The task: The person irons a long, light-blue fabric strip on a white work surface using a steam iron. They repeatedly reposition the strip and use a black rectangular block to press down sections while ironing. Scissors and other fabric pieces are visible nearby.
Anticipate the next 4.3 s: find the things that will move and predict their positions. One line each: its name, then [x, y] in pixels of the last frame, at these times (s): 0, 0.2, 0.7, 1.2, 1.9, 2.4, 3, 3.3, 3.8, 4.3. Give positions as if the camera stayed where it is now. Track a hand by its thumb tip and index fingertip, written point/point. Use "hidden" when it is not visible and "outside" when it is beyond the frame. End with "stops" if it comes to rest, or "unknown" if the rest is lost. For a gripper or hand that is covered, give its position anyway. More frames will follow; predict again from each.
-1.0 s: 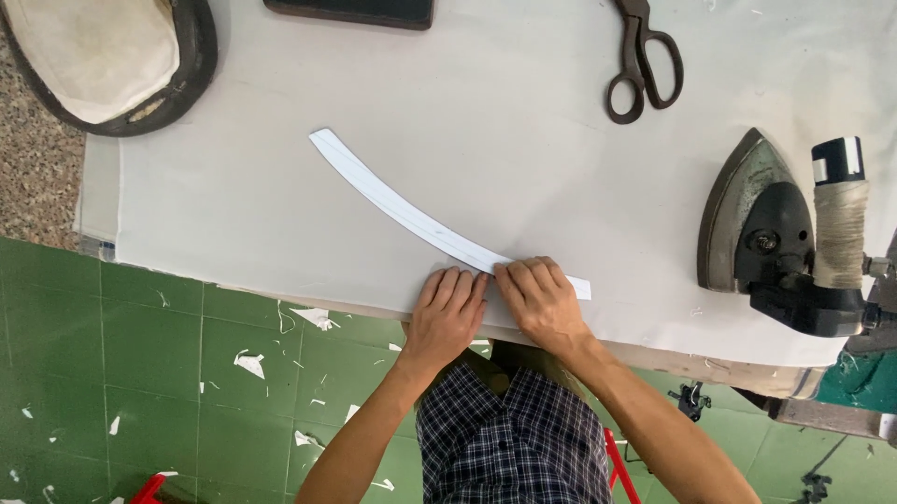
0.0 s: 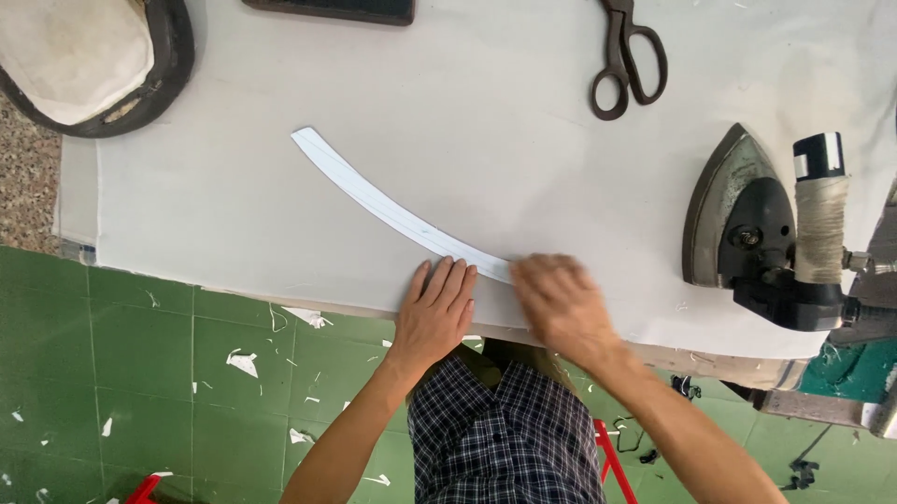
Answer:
steam iron: [760, 227] [755, 220] [652, 264] [536, 267] [538, 271] [652, 295] [767, 242] [774, 249] stops
black rectangular block: [331, 10] [331, 10] [331, 10] [331, 10] [373, 33] [477, 254] [421, 194] [346, 8] stops
black-rimmed iron rest with cream pad: [84, 56] [84, 56] [84, 56] [84, 56] [84, 56] [84, 56] [84, 56] [84, 56] [82, 26] [23, 27]
left hand: [472, 299]/[478, 269] [472, 301]/[474, 269] [473, 303]/[473, 271] [423, 279]/[415, 247] [430, 99]/[418, 33] [489, 294]/[517, 248] [428, 228]/[462, 190] [357, 144]/[355, 105] [65, 81]/[58, 113] [185, 169]/[116, 146]
right hand: [534, 280]/[531, 266] [751, 213]/[835, 182] [669, 272]/[696, 228] [513, 297]/[536, 263] [511, 302]/[531, 270] [641, 319]/[666, 292] [753, 307]/[840, 262] [554, 296]/[565, 265] [528, 294]/[557, 253] [625, 287]/[684, 262]

